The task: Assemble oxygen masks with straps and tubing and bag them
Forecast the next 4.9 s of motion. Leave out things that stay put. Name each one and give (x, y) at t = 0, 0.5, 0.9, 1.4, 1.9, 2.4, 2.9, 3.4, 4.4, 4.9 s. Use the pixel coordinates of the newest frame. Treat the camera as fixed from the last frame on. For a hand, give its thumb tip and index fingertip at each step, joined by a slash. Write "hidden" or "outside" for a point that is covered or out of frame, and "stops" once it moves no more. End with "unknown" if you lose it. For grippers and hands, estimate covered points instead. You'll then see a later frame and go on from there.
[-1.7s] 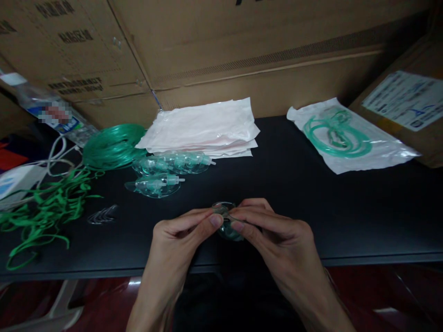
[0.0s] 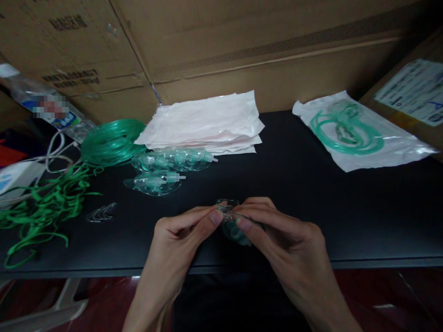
clear green oxygen mask: (233, 222) (236, 222) (249, 226) (258, 236) (258, 241) (221, 190) (235, 203) (229, 200) (241, 206) (280, 213)
left hand: (221, 212)/(223, 201) (224, 212)/(224, 206) (230, 216)/(228, 227) (222, 222)/(233, 227) (228, 238)/(241, 239) (218, 216)/(226, 207) (234, 236)/(236, 228) (48, 200)/(55, 207) unknown
right hand: (237, 221)/(230, 210) (241, 216)/(231, 206) (252, 197)/(236, 194) (225, 243)/(221, 227) (223, 257)/(218, 235) (246, 216)/(247, 177) (230, 206)/(225, 194) (232, 194)/(223, 190) (252, 196)/(230, 192) (303, 205)/(266, 198)

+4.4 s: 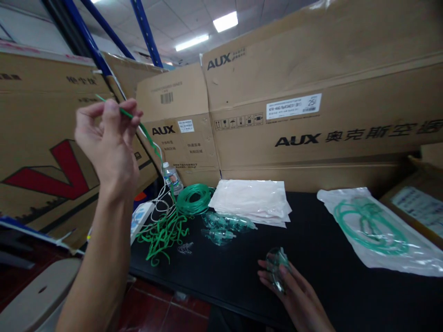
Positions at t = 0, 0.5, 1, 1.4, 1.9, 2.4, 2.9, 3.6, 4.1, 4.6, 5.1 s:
clear green oxygen mask: (278, 268) (301, 281) (320, 279) (307, 279) (304, 278) (296, 279) (295, 283) (293, 282) (328, 283) (341, 288) (339, 284)
green elastic strap: (149, 138) (250, 181) (280, 228) (282, 223) (279, 225) (278, 226) (279, 228) (275, 235) (285, 264) (289, 260) (281, 261)
left hand: (114, 101)/(113, 102) (186, 83)/(226, 75) (288, 265)/(293, 262) (291, 271)/(297, 270) (291, 278)/(296, 270) (287, 278)/(288, 264) (283, 291)/(293, 282) (284, 273)/(284, 267) (276, 267)/(277, 250) (296, 290)/(294, 278) (297, 291)/(299, 296)
right hand: (283, 264)/(270, 257) (313, 279)/(293, 268) (330, 277)/(323, 264) (306, 270)/(299, 258) (299, 277)/(297, 259) (299, 284)/(291, 275) (305, 286)/(296, 283) (314, 312)/(308, 284) (328, 290)/(325, 273) (341, 284)/(336, 272) (346, 278)/(345, 275)

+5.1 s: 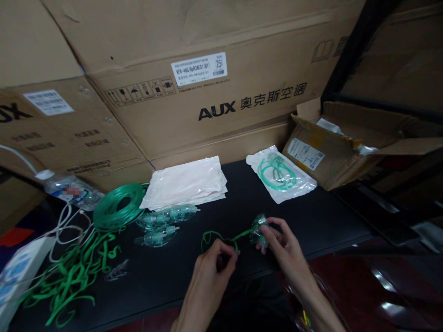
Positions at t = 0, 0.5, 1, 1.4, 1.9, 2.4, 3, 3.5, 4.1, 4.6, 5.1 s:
clear green oxygen mask: (260, 232) (247, 240) (242, 245) (240, 247) (239, 248) (240, 247) (237, 246) (234, 243) (232, 252) (231, 252) (247, 250)
green elastic strap: (219, 236) (217, 242) (219, 253) (218, 256) (219, 259) (218, 263) (217, 260) (220, 257) (225, 255) (219, 259) (217, 267)
left hand: (234, 255)/(236, 258) (232, 246)/(234, 240) (231, 247)/(232, 243) (230, 246)/(237, 244) (227, 245)/(235, 247) (227, 251)/(234, 249) (234, 262)/(232, 236) (234, 261)/(239, 243) (222, 258)/(228, 248) (225, 250)/(226, 239) (215, 250)/(218, 239)
right hand: (262, 226)/(264, 222) (251, 241)/(247, 229) (246, 245)/(240, 235) (245, 246)/(239, 236) (241, 247)/(237, 238) (239, 252)/(239, 240) (238, 255)/(236, 236) (238, 253)/(231, 252) (257, 252)/(244, 249) (241, 277)/(233, 246) (246, 254)/(241, 242)

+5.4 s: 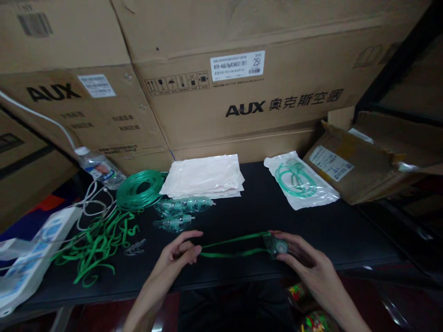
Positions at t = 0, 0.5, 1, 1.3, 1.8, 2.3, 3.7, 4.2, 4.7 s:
clear green oxygen mask: (276, 245) (267, 232) (260, 228) (261, 228) (264, 230) (329, 241) hidden hidden (304, 281)
green elastic strap: (232, 248) (233, 235) (228, 227) (228, 228) (230, 229) (288, 235) hidden hidden (274, 267)
coiled green oxygen tube: hidden (139, 188) (139, 188) (141, 184) (105, 156) (239, 220) (243, 234) (228, 240) (226, 240)
left hand: (202, 245)/(203, 236) (183, 248)/(185, 241) (146, 196)/(144, 192) (141, 183)/(139, 188) (105, 156)/(108, 159) (241, 253)/(253, 241) (227, 220)/(228, 212) (213, 220)/(222, 209) (232, 221)/(238, 210)
right hand: (275, 251)/(271, 237) (268, 237)/(267, 228) (260, 232)/(257, 226) (260, 232)/(256, 225) (264, 231)/(258, 225) (337, 234)/(322, 229) unknown

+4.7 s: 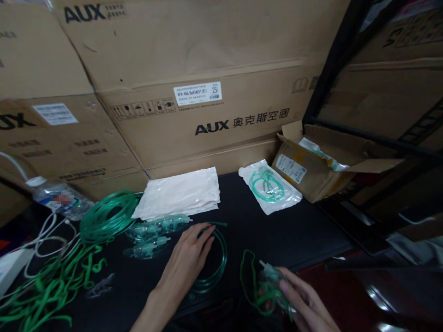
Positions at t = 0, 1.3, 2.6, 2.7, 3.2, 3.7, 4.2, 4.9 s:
clear green oxygen mask: (274, 287) (245, 243) (234, 231) (234, 231) (231, 233) (231, 238) (230, 233) (234, 245)
green elastic strap: (248, 279) (236, 260) hidden hidden (225, 239) (222, 246) (219, 218) (220, 225)
left hand: (209, 237)/(215, 225) (224, 229)/(230, 231) (216, 227)/(223, 227) (217, 227)/(223, 227) (214, 227)/(224, 227) (214, 227)/(223, 227) (214, 227)/(224, 229) (195, 236)/(201, 226)
right hand: (285, 277)/(273, 267) (236, 238)/(234, 242) (226, 233)/(228, 237) (225, 233)/(227, 237) (221, 231)/(224, 239) (221, 225)/(223, 237) (220, 234)/(223, 239) (225, 233)/(228, 245)

